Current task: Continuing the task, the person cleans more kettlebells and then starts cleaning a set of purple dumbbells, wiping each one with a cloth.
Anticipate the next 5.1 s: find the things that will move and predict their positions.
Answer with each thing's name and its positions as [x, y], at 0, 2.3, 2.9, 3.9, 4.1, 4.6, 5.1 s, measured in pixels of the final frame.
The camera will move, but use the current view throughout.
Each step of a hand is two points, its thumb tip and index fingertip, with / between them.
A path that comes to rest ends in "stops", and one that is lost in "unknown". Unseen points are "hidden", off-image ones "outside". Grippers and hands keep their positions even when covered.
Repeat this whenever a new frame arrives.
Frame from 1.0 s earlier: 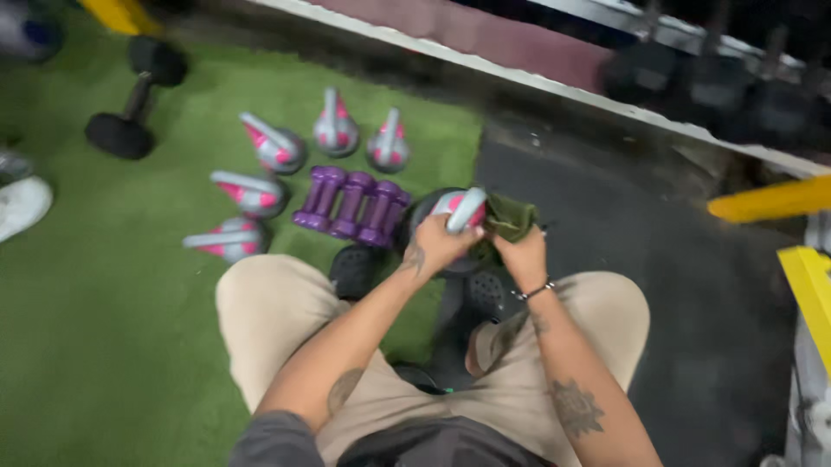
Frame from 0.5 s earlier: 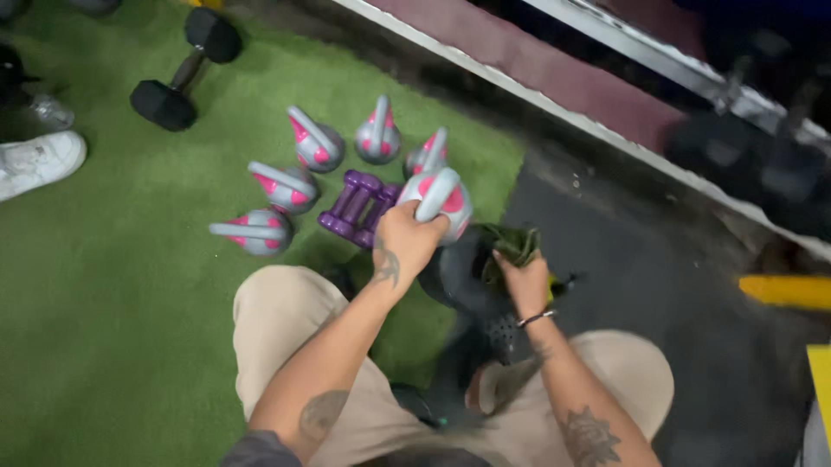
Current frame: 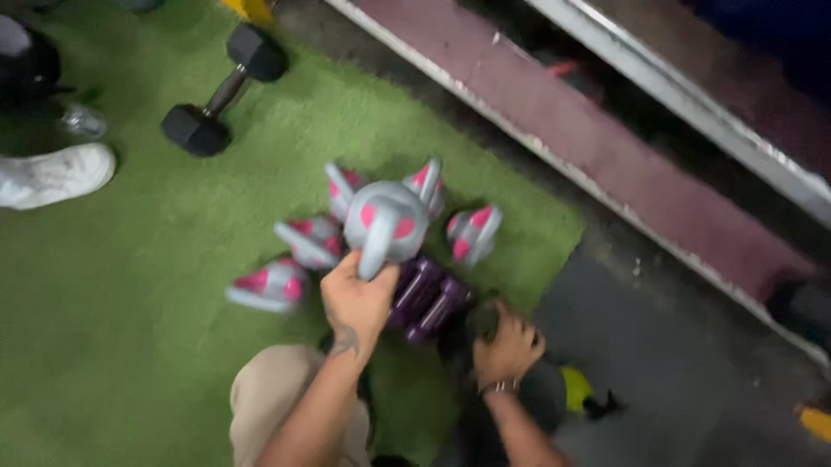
grey and pink kettlebell: [384, 224] [133, 85] hidden hidden hidden hidden hidden
grey and pink kettlebell: [271, 288] [271, 288] [271, 288] [185, 265] [188, 288] [243, 452] [216, 401]
olive green cloth: [484, 320] [452, 415] [401, 332] [520, 268] [504, 258] [500, 246] [526, 240]
left hand: [391, 260]/[385, 272] [131, 113]/[50, 121] [391, 342]/[387, 323] [206, 295]/[193, 258] [206, 311]/[202, 302] [260, 411]/[252, 422] [214, 383]/[215, 398]
right hand: [485, 340]/[498, 303] [477, 415]/[462, 388] [407, 344]/[409, 314] [509, 267]/[542, 274] [493, 258]/[509, 249] [485, 249]/[501, 240] [511, 242]/[531, 231]

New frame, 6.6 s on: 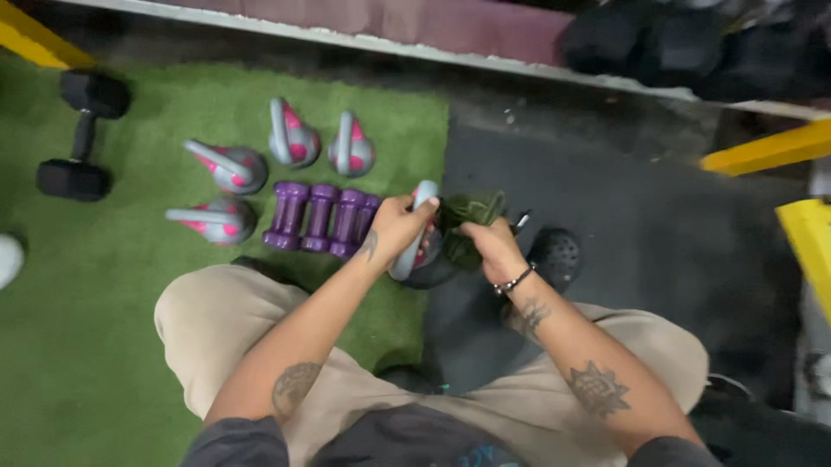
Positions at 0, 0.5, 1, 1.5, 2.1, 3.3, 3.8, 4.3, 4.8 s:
grey and pink kettlebell: [417, 236] [416, 197] [408, 221] [391, 205] [398, 216] [374, 216] [431, 231] [400, 247] [404, 264]
olive green cloth: [470, 221] [442, 200] [449, 247] [415, 247] [446, 233] [405, 235] [457, 208] [416, 249] [422, 260]
left hand: [440, 206]/[433, 221] [428, 201]/[408, 207] [416, 197]/[398, 210] [400, 195]/[384, 210] [386, 193]/[371, 212] [368, 223]/[358, 207] [392, 249]/[394, 221] [389, 263]/[392, 243] [397, 267]/[403, 247]
right hand: [452, 233]/[457, 212] [415, 201]/[415, 198] [438, 254]/[448, 249] [414, 287]/[394, 248] [450, 242]/[439, 222] [393, 252]/[400, 206] [445, 178]/[462, 178] [408, 270]/[413, 204] [415, 298]/[404, 234]

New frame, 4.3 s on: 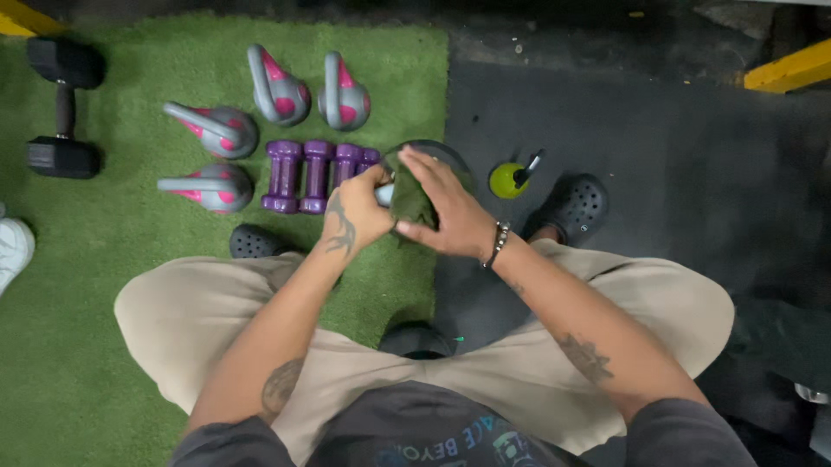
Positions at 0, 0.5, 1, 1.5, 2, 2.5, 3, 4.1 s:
grey and pink kettlebell: [386, 193] [394, 212] [401, 191] [396, 193] [393, 199] [395, 203] [387, 196] [387, 196]
olive green cloth: [412, 197] [421, 209] [420, 169] [431, 188] [434, 218] [434, 215] [422, 199] [421, 198]
left hand: [388, 212]/[392, 190] [398, 217]/[404, 195] [397, 188]/[391, 166] [388, 153]/[397, 160] [400, 195]/[349, 141] [399, 200]/[376, 141] [400, 183]/[375, 145] [391, 180]/[367, 144]
right hand: [402, 220]/[408, 146] [413, 249]/[403, 180] [408, 197]/[421, 140] [423, 214]/[423, 153] [415, 220]/[432, 177] [404, 189]/[427, 192] [407, 200]/[404, 173] [405, 197]/[402, 171]

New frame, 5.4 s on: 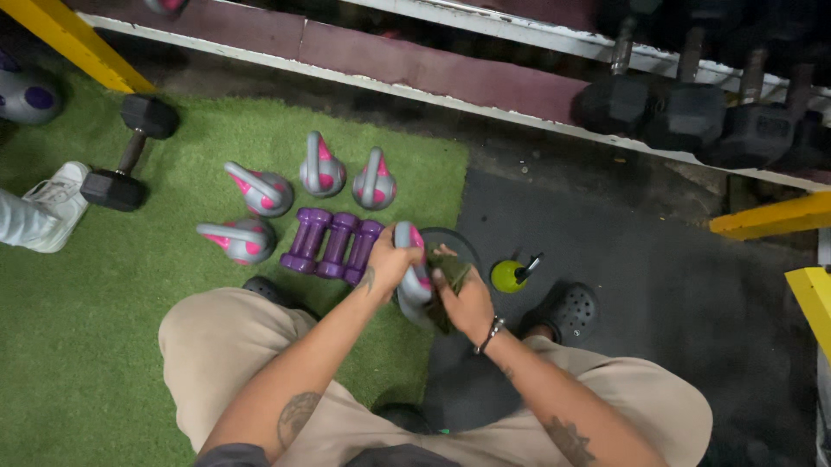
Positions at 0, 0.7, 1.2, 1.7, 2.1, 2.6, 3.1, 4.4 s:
olive green cloth: [447, 280] [454, 287] [457, 292] [450, 287] [456, 281] [450, 282] [452, 284] [456, 298]
left hand: [425, 260]/[402, 225] [438, 266]/[409, 225] [438, 265]/[408, 227] [434, 261]/[408, 224] [440, 261]/[409, 226] [435, 256]/[410, 224] [437, 255]/[411, 224] [453, 259]/[429, 224]
right hand: [433, 268]/[437, 254] [446, 265]/[446, 277] [443, 267]/[450, 281] [431, 275]/[437, 260] [443, 257]/[452, 280] [435, 272]/[446, 273] [449, 267]/[449, 297] [456, 272]/[452, 277]

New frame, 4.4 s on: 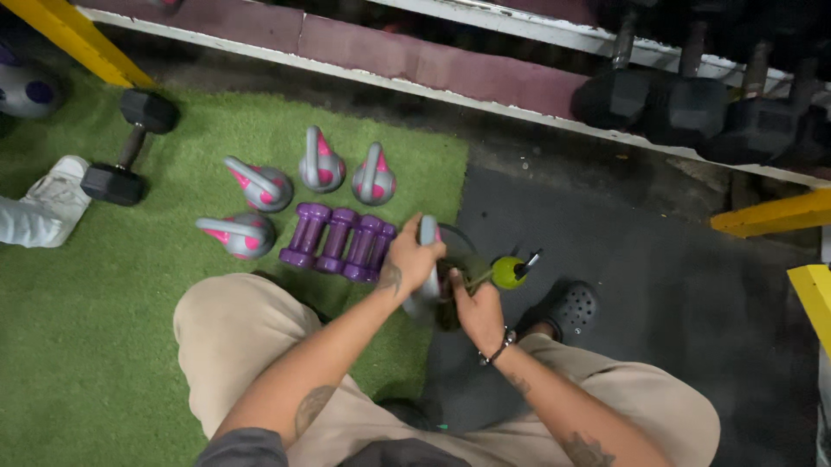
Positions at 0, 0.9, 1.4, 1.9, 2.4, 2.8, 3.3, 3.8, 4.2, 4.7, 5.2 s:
grey and pink kettlebell: [426, 272] [433, 263] [461, 264] [468, 252] [445, 261] [426, 298] [425, 306] [427, 285] [435, 305] stops
olive green cloth: [453, 292] [452, 297] [476, 284] [464, 295] [447, 301] [453, 275] [437, 265] [461, 295] [455, 288] [451, 288] [446, 291]
left hand: [449, 251]/[427, 217] [451, 254]/[430, 221] [460, 265]/[462, 239] [456, 257]/[467, 247] [446, 237]/[455, 232] [451, 239]/[448, 240] [432, 252]/[436, 244] [436, 238]/[446, 252] [451, 260]/[462, 254] [452, 260]/[461, 255] [460, 260]/[471, 241]
right hand: [453, 266]/[450, 271] [454, 271]/[448, 284] [484, 249]/[464, 260] [456, 261]/[445, 271] [425, 286]/[430, 268] [433, 290]/[446, 271] [442, 291]/[452, 250] [450, 337]/[454, 262] [445, 316]/[449, 266] [455, 310]/[453, 266] [438, 293]/[451, 277]

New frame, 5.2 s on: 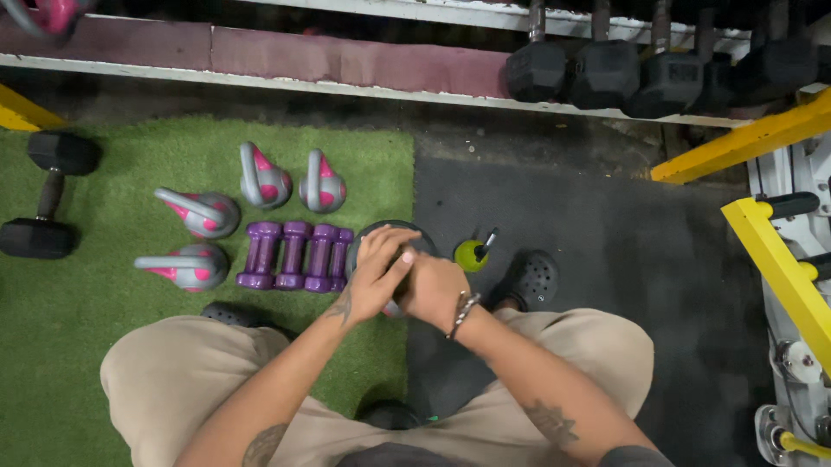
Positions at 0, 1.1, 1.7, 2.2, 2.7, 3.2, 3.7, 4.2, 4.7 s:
grey and pink kettlebell: [392, 306] [391, 303] [392, 307] [392, 307] [391, 307] [389, 308] [387, 309] [389, 306] [406, 288]
olive green cloth: [404, 288] [412, 286] [408, 283] [408, 284] [407, 283] [419, 303] [405, 289] [416, 288] [452, 212]
left hand: [409, 255]/[418, 235] [397, 246]/[408, 248] [399, 246]/[408, 251] [399, 244]/[409, 252] [398, 243]/[409, 250] [415, 259]/[417, 237] [409, 250]/[416, 235] [404, 243]/[414, 235] [398, 241]/[404, 225]
right hand: [396, 292]/[407, 273] [419, 317]/[413, 258] [410, 308]/[411, 262] [410, 309]/[410, 263] [408, 308]/[412, 269] [394, 300]/[387, 278] [391, 323]/[404, 266] [425, 325]/[420, 267] [464, 215]/[465, 177]

